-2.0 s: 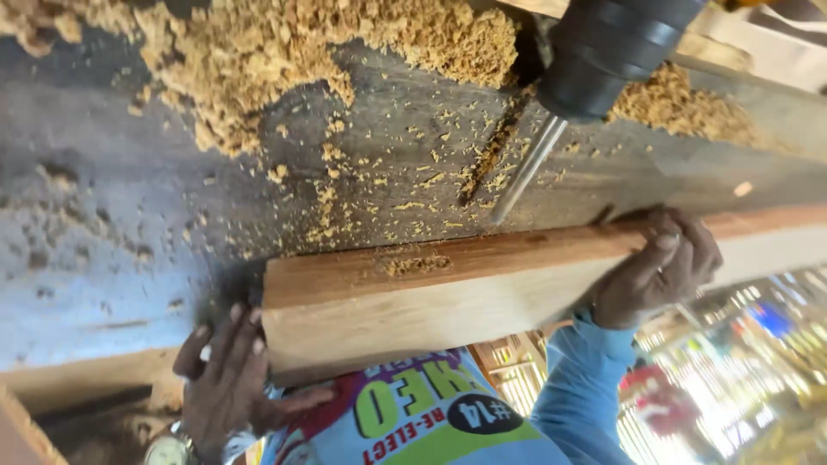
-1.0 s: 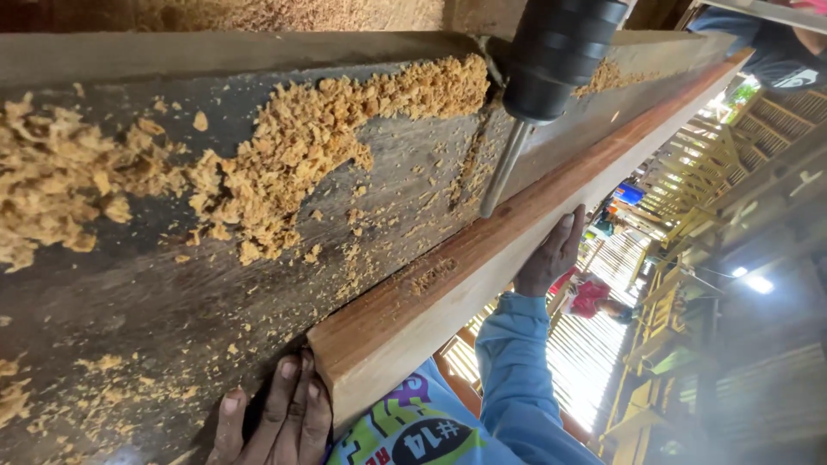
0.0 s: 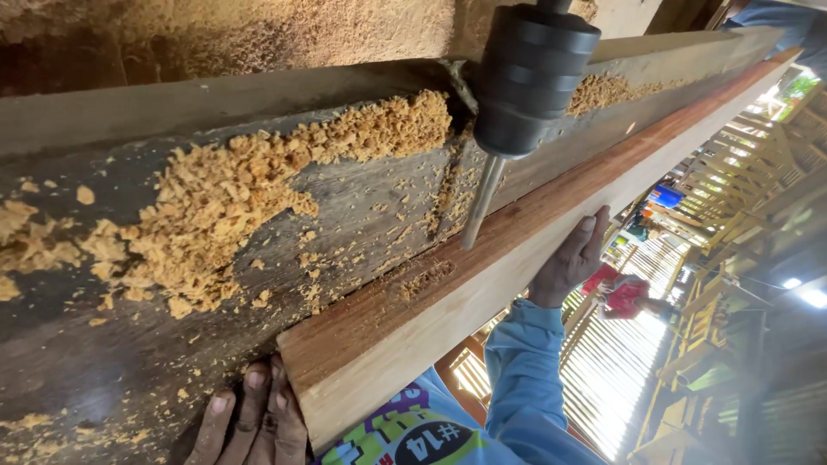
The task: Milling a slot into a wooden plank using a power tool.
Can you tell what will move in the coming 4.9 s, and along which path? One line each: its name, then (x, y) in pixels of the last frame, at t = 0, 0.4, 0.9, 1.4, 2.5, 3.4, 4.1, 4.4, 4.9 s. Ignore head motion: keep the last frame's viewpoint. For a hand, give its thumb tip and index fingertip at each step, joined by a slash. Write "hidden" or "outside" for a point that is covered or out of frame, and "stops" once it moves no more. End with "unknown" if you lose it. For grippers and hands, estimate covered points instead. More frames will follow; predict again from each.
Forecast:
long wooden plank: (510, 253) (511, 248) (507, 243) (505, 242) (509, 268) (560, 292) (572, 286) (578, 277) (573, 266)
left hand: (283, 419)/(271, 384) (208, 398)/(229, 357) (262, 404)/(278, 377) (250, 399)/(237, 376) (269, 448)/(234, 398) (262, 446)/(260, 391) (262, 439)/(261, 383) (272, 422)/(268, 373) (278, 422)/(272, 368)
right hand: (594, 225)/(605, 203) (597, 222)/(610, 203) (600, 218)/(614, 201) (596, 215)/(611, 200) (589, 260)/(580, 231) (603, 271)/(588, 247) (615, 267)/(602, 246) (624, 267)/(615, 248) (624, 257)/(614, 238)

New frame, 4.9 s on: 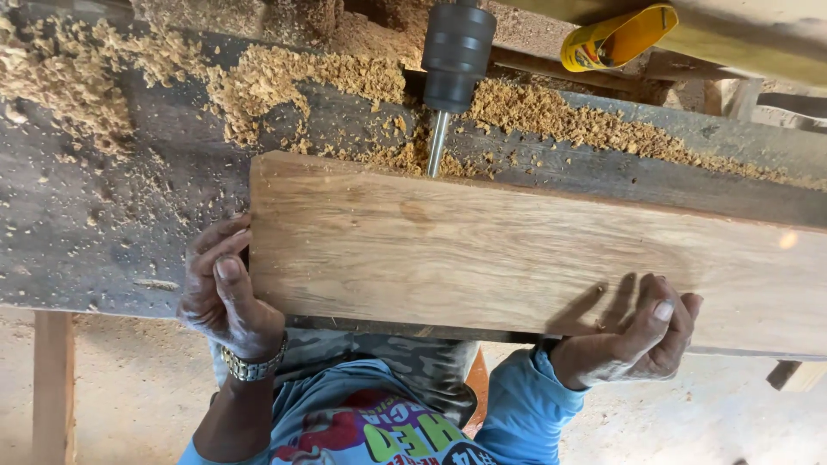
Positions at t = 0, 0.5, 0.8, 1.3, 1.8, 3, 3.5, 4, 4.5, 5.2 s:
long wooden plank: (530, 261) (526, 245) (523, 240) (525, 239) (528, 237) (597, 324) (613, 326) (618, 338) (609, 345) (533, 266)
left hand: (225, 257)/(245, 240) (219, 249)/(246, 232) (223, 248)/(250, 233) (225, 245)/(248, 226) (227, 239)/(251, 222) (282, 169)/(275, 120) (281, 123)/(275, 74) (258, 142)/(250, 83) (169, 242)/(183, 218) (122, 255)/(163, 235)
right hand: (666, 306)/(658, 288) (664, 298)/(653, 280) (667, 296)/(658, 277) (666, 295)/(657, 276) (670, 297)/(659, 277) (461, 311)/(500, 282) (374, 296)/(446, 224) (369, 309)/(431, 239) (365, 313)/(424, 236) (442, 273)/(458, 223)

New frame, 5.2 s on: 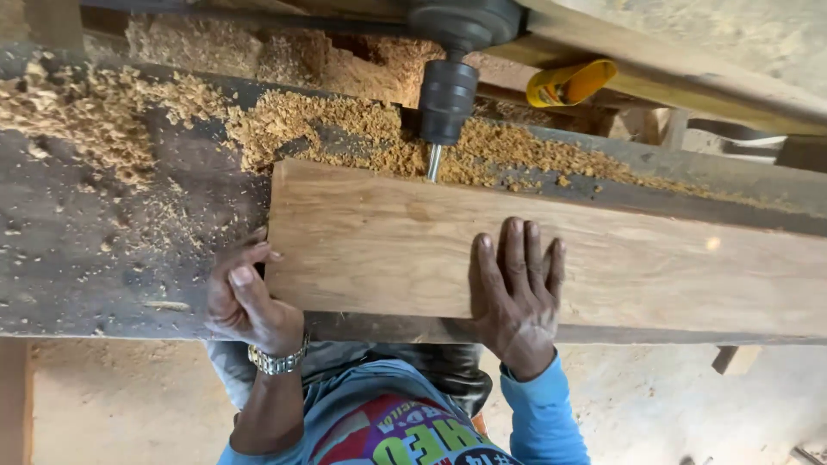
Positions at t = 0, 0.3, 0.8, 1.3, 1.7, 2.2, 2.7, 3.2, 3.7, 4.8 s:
long wooden plank: (543, 258) (517, 232) (516, 219) (524, 211) (537, 223) (568, 276) (524, 281) (497, 266) (490, 255) (474, 255)
left hand: (236, 265)/(258, 250) (245, 273)/(265, 260) (253, 261)/(271, 247) (257, 237)/(276, 229) (301, 196)/(285, 153) (349, 195)/(346, 143) (325, 264)/(313, 220) (318, 275)/(300, 237) (314, 265)/(296, 226) (310, 260)/(290, 220)
right hand: (468, 271)/(483, 230) (474, 251)/(476, 222) (478, 245)/(477, 218) (480, 242)/(478, 211) (482, 238)/(483, 211) (461, 278)/(491, 234) (461, 298)/(465, 268) (460, 305)/(458, 278) (445, 317)/(455, 276) (461, 295)/(455, 272)

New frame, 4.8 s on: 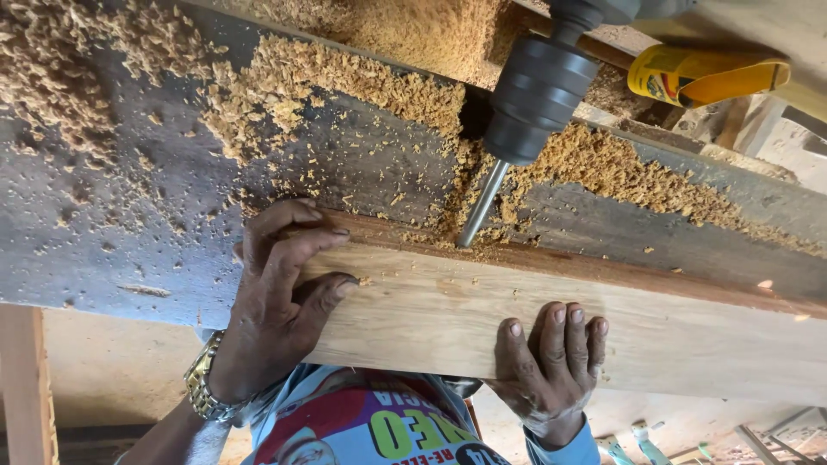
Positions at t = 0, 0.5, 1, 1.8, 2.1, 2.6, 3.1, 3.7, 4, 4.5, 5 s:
long wooden plank: (549, 320) (558, 313) (574, 309) (582, 293) (585, 287) (584, 277) (626, 328) (613, 371) (573, 340) (552, 330) (554, 323)
left hand: (350, 287)/(334, 242) (357, 274)/(343, 227) (362, 261)/(350, 211) (369, 233)/(356, 175) (369, 220)/(360, 161) (374, 211)/(370, 150) (374, 225)/(370, 153) (352, 299)/(346, 244) (345, 309)/(340, 266) (340, 302)/(335, 259) (345, 275)/(340, 225)
right hand: (507, 331)/(511, 316) (512, 323)/(518, 310) (519, 312)/(530, 300) (526, 296)/(536, 282) (531, 293)/(538, 277) (542, 281)/(543, 267) (542, 290)/(548, 287) (514, 330)/(526, 329) (501, 339)/(504, 333) (498, 338)/(497, 332) (506, 320)/(508, 317)

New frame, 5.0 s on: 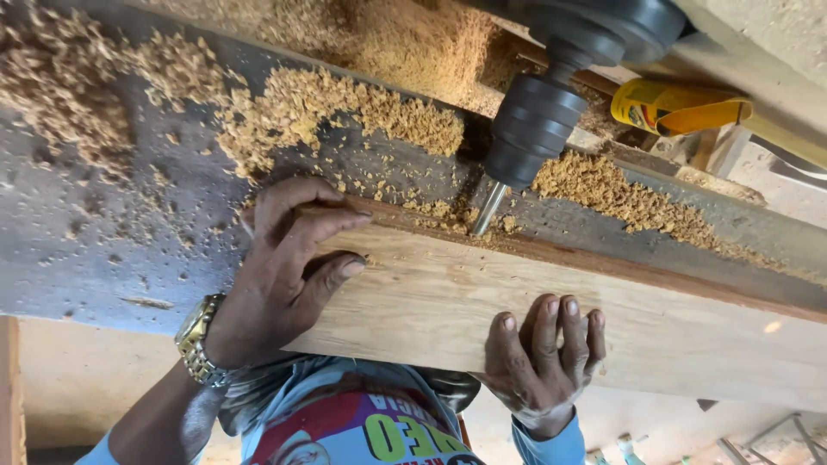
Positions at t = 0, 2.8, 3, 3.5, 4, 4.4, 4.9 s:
long wooden plank: (549, 314) (648, 325) (632, 309) (619, 320) (642, 359) (621, 415) (654, 383)
left hand: (359, 270)/(357, 222) (316, 134)/(320, 103) (312, 137)/(313, 89) (256, 144)/(258, 90) (440, 331)/(465, 255) (317, 292)/(334, 210) (341, 143)/(338, 88)

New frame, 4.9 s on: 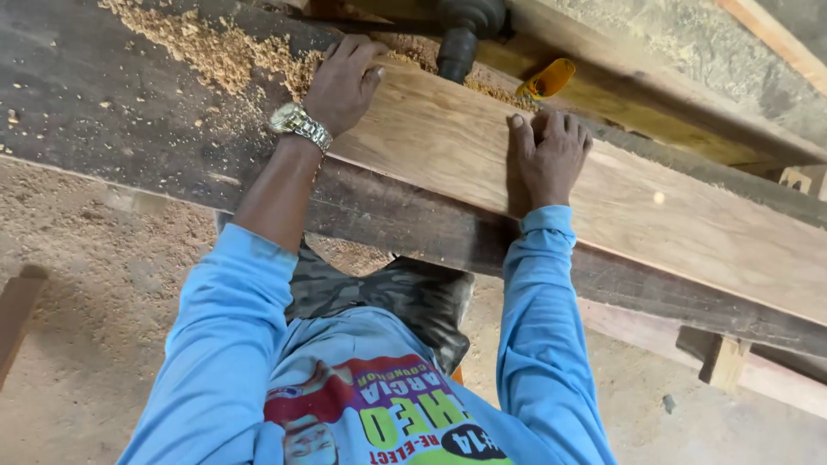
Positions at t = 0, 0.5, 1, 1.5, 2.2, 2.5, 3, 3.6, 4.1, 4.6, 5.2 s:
long wooden plank: (575, 187) (568, 182) (544, 174) (514, 168) (503, 171) (506, 159) (533, 178) (508, 176) (498, 163) (493, 158) (492, 158)
left hand: (383, 69)/(381, 46) (386, 111)/(377, 83) (351, 165)/(339, 143) (338, 189)/(331, 188) (339, 209)/(329, 202) (351, 176)/(341, 170) (522, 169)/(528, 146) (350, 207)/(328, 200) (346, 204)/(333, 198) (339, 197)/(327, 190) (336, 191)/(324, 189)
right hand: (516, 119)/(536, 124) (518, 137)/(536, 137) (525, 160)/(537, 155) (529, 165)/(553, 165) (535, 158)/(556, 167) (536, 156)/(551, 160) (537, 167)/(550, 165) (519, 172)/(539, 170) (518, 160)/(533, 163) (518, 150)/(535, 155) (516, 148)/(535, 153)

